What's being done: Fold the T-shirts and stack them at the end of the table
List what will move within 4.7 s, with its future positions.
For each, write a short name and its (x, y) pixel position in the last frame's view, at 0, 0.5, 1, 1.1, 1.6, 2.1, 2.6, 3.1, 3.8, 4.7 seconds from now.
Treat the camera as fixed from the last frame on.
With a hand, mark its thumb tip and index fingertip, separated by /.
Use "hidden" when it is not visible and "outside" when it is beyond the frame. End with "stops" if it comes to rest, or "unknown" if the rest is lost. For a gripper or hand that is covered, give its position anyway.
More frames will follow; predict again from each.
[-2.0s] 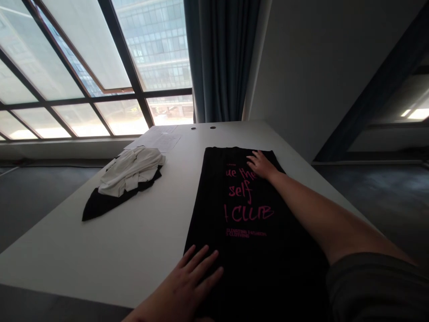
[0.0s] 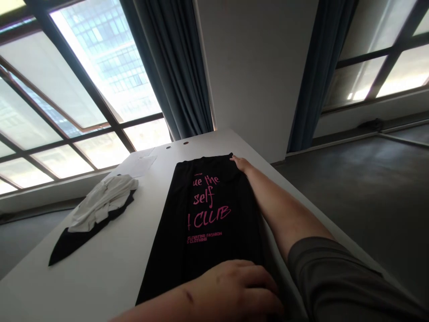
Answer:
black T-shirt with pink lettering: (204, 224) (196, 225) (190, 228) (189, 230) (182, 236) (179, 243) (177, 243) (182, 217) (189, 210) (193, 208)
right hand: (232, 153)/(229, 160) (197, 156)/(195, 157) (194, 180)/(194, 176) (195, 188)/(194, 181) (233, 251)/(215, 237) (221, 293)/(200, 271) outside/(197, 301) (203, 216)/(210, 217) (219, 205)/(218, 201) (209, 202)/(209, 194)

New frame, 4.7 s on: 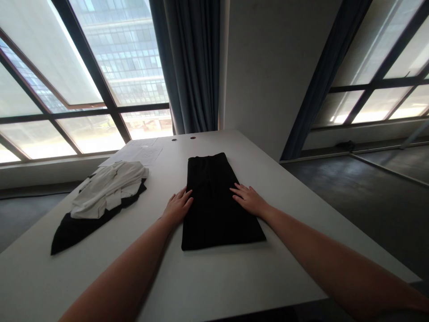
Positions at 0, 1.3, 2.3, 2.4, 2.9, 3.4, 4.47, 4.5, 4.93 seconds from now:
black T-shirt with pink lettering: (215, 201) (217, 214) (219, 213) (219, 212) (218, 211) (222, 209) (216, 196) (216, 195) (219, 216)
left hand: (191, 199)/(192, 191) (195, 158)/(195, 159) (187, 194)/(191, 191) (186, 195)/(192, 192) (198, 190)/(200, 189) (218, 235)/(222, 212) (184, 209)/(189, 207) (185, 207)/(189, 205) (185, 226)/(184, 228)
right hand: (233, 197)/(230, 189) (222, 159)/(221, 158) (238, 187)/(230, 186) (242, 188)/(231, 187) (239, 182)/(231, 177) (228, 207)/(221, 192) (251, 209)/(243, 209) (250, 207)/(243, 207) (259, 225)/(261, 225)

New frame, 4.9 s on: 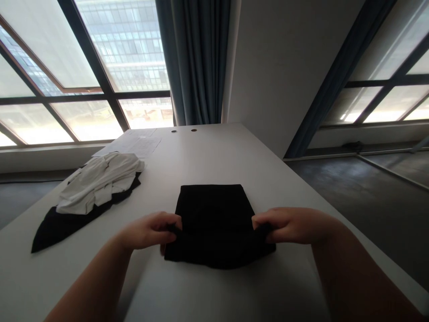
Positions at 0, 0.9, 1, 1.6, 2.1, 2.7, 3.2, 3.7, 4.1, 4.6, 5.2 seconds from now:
black T-shirt with pink lettering: (217, 225) (216, 217) (213, 218) (213, 219) (214, 218) (212, 229) (216, 229) (216, 229) (209, 243) (209, 250) (207, 248)
left hand: (176, 236)/(175, 236) (182, 196)/(180, 193) (183, 196)/(183, 191) (197, 212)/(193, 195) (188, 206)/(185, 192) (175, 208)/(178, 204) (203, 223)/(205, 204) (195, 213)/(193, 204) (199, 219)/(198, 208) (196, 217)/(199, 212) (195, 214)/(193, 217)
right hand: (265, 240)/(266, 240) (244, 197)/(241, 185) (232, 201)/(228, 188) (217, 208)/(223, 193) (230, 201)/(232, 189) (228, 203)/(225, 197) (229, 200)/(226, 193) (237, 208)/(228, 187) (229, 208)/(218, 206) (238, 223)/(227, 219) (230, 221)/(224, 221)

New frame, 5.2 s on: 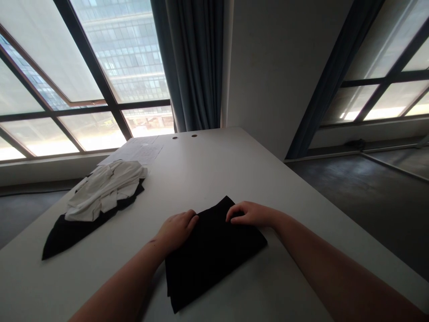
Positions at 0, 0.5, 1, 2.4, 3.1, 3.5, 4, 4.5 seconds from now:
black T-shirt with pink lettering: (210, 250) (211, 249) (211, 249) (211, 250) (210, 250) (221, 239) (255, 182) (274, 172)
left hand: (197, 217)/(196, 221) (194, 215)/(192, 221) (195, 214)/(193, 224) (195, 214)/(192, 224) (195, 215)/(192, 223) (194, 215)/(196, 215) (189, 214)/(191, 213) (189, 216)/(192, 213)
right hand: (232, 223)/(227, 223) (233, 219)/(227, 218) (231, 218)/(226, 218) (231, 218)/(226, 218) (231, 218)/(226, 218) (239, 209)/(233, 207) (276, 179)/(275, 175) (283, 179)/(291, 173)

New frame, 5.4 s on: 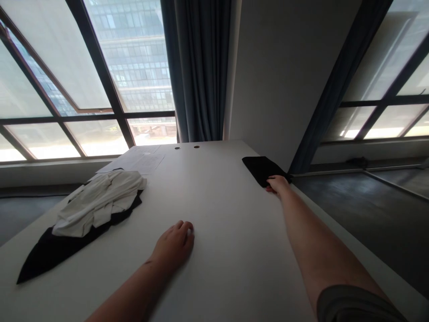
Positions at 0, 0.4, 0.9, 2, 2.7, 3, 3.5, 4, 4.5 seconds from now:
left hand: (190, 234)/(192, 232) (191, 232)/(192, 230) (191, 233)/(192, 230) (177, 226)/(178, 220) (177, 227)/(177, 220) (177, 226)/(177, 220) (177, 228)/(178, 220) (119, 205)/(115, 194) (105, 202)/(103, 200)
right hand: (263, 178)/(267, 177) (264, 174)/(266, 172) (265, 180)/(268, 179) (226, 225)/(220, 212) (224, 233)/(218, 218) stops

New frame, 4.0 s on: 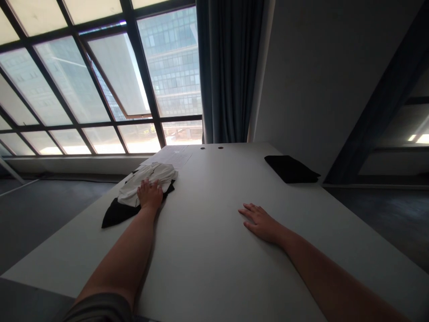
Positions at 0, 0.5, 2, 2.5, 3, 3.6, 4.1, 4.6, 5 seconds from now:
white T-shirt: (147, 182) (150, 183) (216, 202) (218, 204) (219, 205) (224, 210) stops
left hand: (160, 188)/(158, 180) (151, 184)/(150, 183) (215, 229)/(216, 214) (211, 236)/(215, 218) (210, 209)/(204, 210) (207, 202)/(204, 206) (214, 226)/(217, 203) (214, 210)/(204, 208) (223, 245)/(229, 212)
right hand: (244, 223)/(239, 211) (244, 223)/(239, 211) (237, 235)/(226, 210) (239, 221)/(234, 207) (241, 214)/(240, 218) (229, 248)/(222, 233) (232, 228)/(234, 230) (235, 228)/(230, 225) (236, 229)/(222, 218)

